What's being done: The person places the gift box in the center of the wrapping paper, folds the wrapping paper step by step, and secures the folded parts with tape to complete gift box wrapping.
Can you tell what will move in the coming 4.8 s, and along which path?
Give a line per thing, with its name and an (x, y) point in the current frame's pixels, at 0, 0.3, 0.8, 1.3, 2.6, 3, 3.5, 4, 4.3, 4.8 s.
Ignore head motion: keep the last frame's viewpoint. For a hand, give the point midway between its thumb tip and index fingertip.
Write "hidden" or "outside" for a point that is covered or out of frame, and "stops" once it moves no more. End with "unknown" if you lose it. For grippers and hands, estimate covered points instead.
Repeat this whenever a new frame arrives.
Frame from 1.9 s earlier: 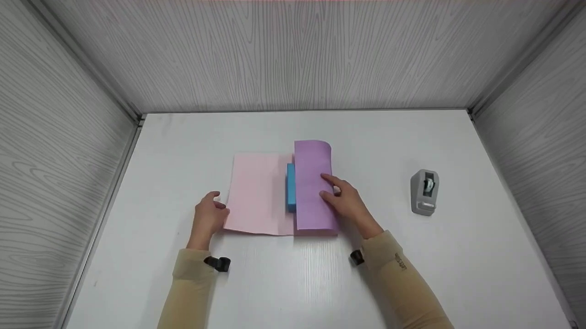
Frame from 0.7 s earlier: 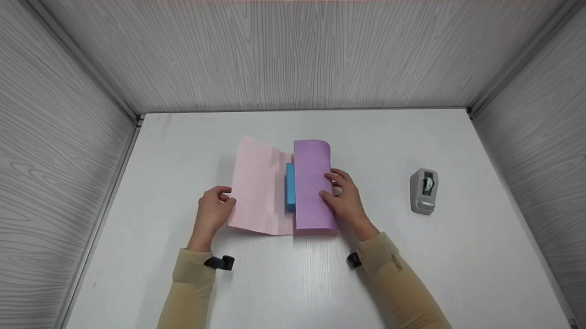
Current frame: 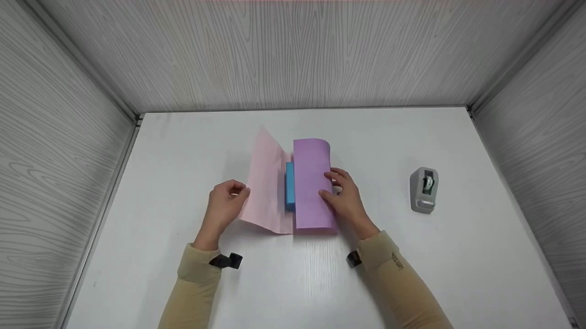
purple and pink wrapping paper: (297, 187) (300, 186) (307, 184) (307, 182) (308, 180) (308, 180) (308, 181) stops
left hand: (246, 186) (266, 181) (288, 179) (304, 183) (302, 182) (304, 183) (307, 186) (309, 186) (299, 181) (296, 175)

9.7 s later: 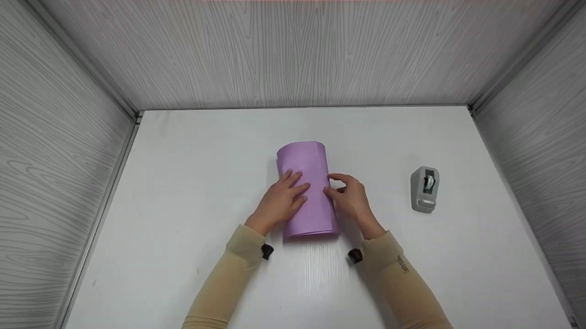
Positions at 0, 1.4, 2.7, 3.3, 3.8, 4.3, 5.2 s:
right hand: (324, 177) (430, 191) unknown

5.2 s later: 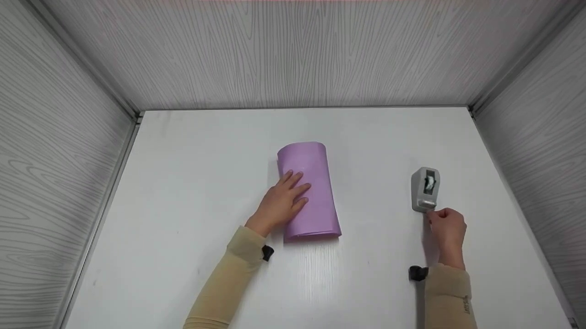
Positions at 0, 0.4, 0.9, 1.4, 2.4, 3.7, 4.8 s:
piece of clear tape: (427, 210) (429, 212) (422, 209) (370, 195) (320, 182) stops
right hand: (427, 211) (431, 213) (417, 207) (364, 192) (315, 179) (327, 182) (328, 185)

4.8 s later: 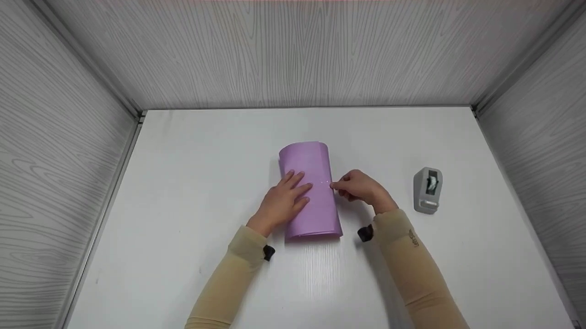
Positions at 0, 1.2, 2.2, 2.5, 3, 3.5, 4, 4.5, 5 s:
purple and pink wrapping paper: (309, 190) (309, 190) (309, 190) (308, 190) (309, 183) (311, 175) stops
piece of clear tape: (325, 184) (325, 182) (325, 182) (325, 182) (324, 178) (326, 170) stops
right hand: (330, 185) (333, 187) (330, 199) (328, 193) (326, 188) (324, 179) (323, 185) stops

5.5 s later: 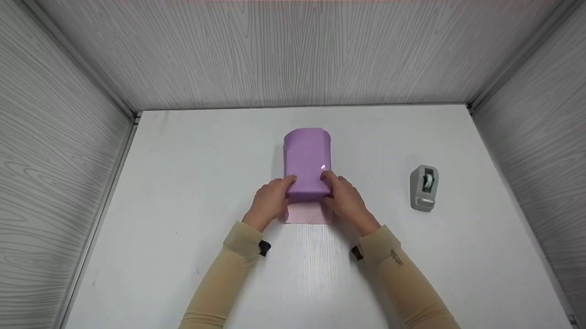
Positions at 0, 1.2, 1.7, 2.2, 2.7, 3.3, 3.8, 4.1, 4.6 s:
left hand: (289, 183) (303, 182) stops
right hand: (317, 184) (317, 183) (328, 182) (331, 191) (330, 194) (332, 199) (331, 202) (329, 204) (329, 207)

